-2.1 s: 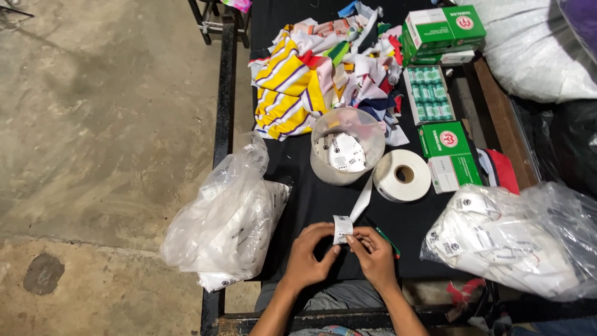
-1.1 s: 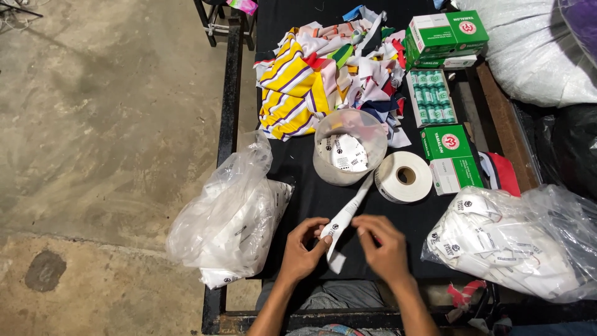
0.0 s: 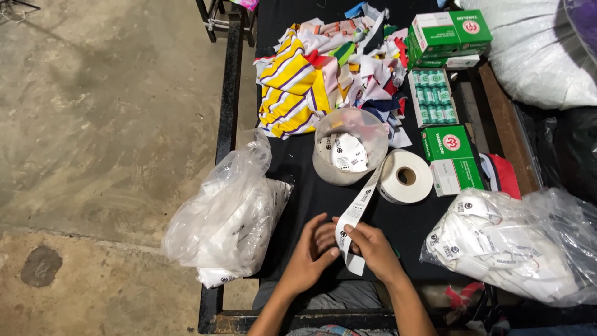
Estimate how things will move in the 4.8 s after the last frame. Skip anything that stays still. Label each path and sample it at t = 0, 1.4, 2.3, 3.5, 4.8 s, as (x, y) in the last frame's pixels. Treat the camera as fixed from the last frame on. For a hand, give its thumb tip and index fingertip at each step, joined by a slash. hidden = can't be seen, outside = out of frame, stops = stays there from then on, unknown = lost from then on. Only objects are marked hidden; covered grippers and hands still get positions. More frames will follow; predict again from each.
white printed label ribbon on a roll: (349, 224) (380, 213) (372, 224) (335, 251) (326, 238)
left hand: (337, 248)/(329, 218) (341, 261)/(347, 240) (325, 265)/(318, 278) (335, 254)/(337, 247) (326, 251)/(327, 240)
right hand: (346, 226)/(333, 219) (429, 160)/(426, 157) (427, 180)/(442, 178) (371, 220)/(368, 211) (328, 265)/(326, 236)

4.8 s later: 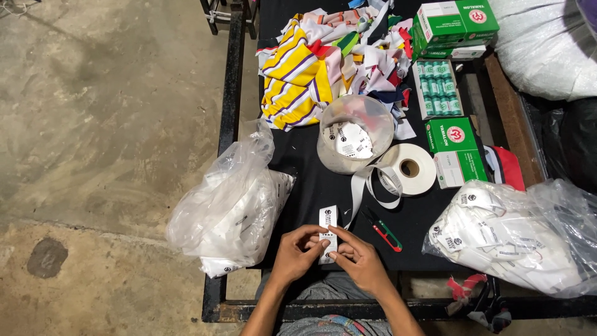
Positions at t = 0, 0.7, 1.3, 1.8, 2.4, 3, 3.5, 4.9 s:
red and green thread snips: (384, 232) (384, 232) (384, 232) (379, 231) (387, 227) (360, 242) (350, 240) (344, 237)
right hand: (331, 256)/(329, 228) (342, 247)/(334, 238) (337, 245)/(333, 236) (366, 233)/(369, 216) (393, 224)/(388, 222) (347, 240)/(347, 226) (343, 249)/(338, 240) (344, 241)/(339, 240)

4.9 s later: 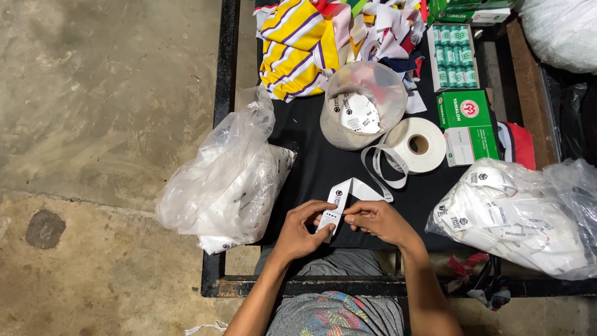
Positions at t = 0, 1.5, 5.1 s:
white printed label ribbon on a roll: (336, 203) (336, 205) (344, 194)
red and green thread snips: (347, 216) (346, 218) (339, 227)
left hand: (332, 225)/(336, 207) (330, 224)/(337, 207) (334, 210)/(334, 221)

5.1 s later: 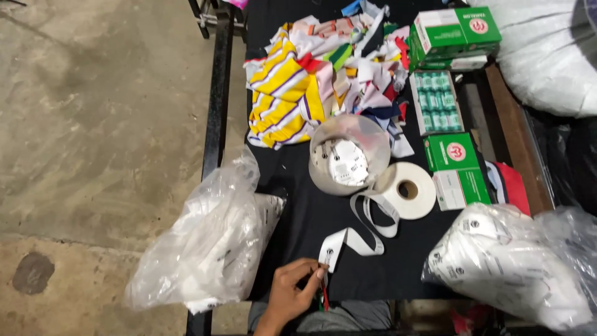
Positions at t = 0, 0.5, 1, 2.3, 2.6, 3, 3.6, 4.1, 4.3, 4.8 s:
white printed label ribbon on a roll: (331, 250) (332, 251) (332, 251) (344, 252) (342, 245) (339, 246) (336, 248) stops
red and green thread snips: (325, 293) (324, 295) (324, 293) (331, 293) (326, 283) (321, 251) (317, 257) (318, 259) (317, 260) hidden
left hand: (321, 268)/(321, 280) (323, 269)/(323, 280) (322, 266)/(324, 274) (327, 265)/(338, 264) (324, 260)/(334, 264) (314, 252)/(328, 253) (320, 262)/(326, 253) (322, 263)/(327, 258) stops

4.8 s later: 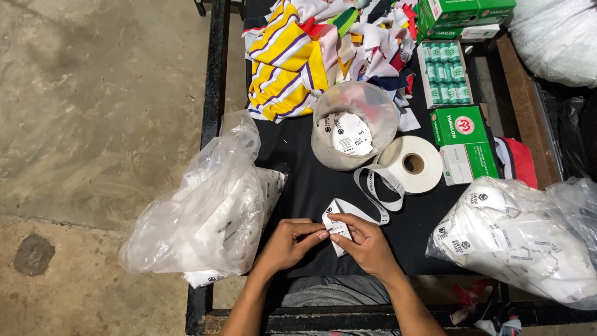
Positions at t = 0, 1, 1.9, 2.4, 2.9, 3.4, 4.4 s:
left hand: (326, 234)/(333, 231) (327, 236)/(332, 236) (328, 235)/(326, 243) stops

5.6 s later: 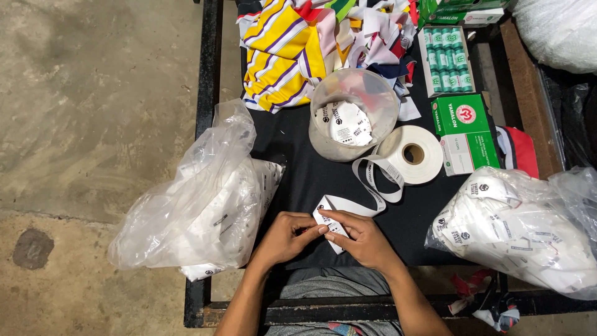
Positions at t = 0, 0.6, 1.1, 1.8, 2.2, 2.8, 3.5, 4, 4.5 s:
white printed label ribbon on a roll: (329, 217) (329, 218) (327, 217) (327, 217) (325, 211) (331, 205) (333, 201) (329, 192) (329, 192)
red and green thread snips: hidden hidden hidden hidden hidden (299, 226) (308, 216) (315, 210) (309, 209)
left hand: (325, 228)/(323, 237) (326, 227)/(322, 237) (328, 228)/(318, 239) (328, 227)/(314, 239) (326, 226)/(323, 233) (311, 227)/(309, 214) (305, 205)/(315, 214) (313, 207)/(316, 218) (313, 208)/(319, 217)
right hand: (326, 236)/(319, 212) (325, 237)/(318, 213) (323, 236)/(316, 212) (323, 237)/(316, 212) (323, 238)/(318, 209) (326, 237)/(321, 212) (330, 223)/(323, 201) (336, 231)/(333, 201) (330, 231)/(326, 201)

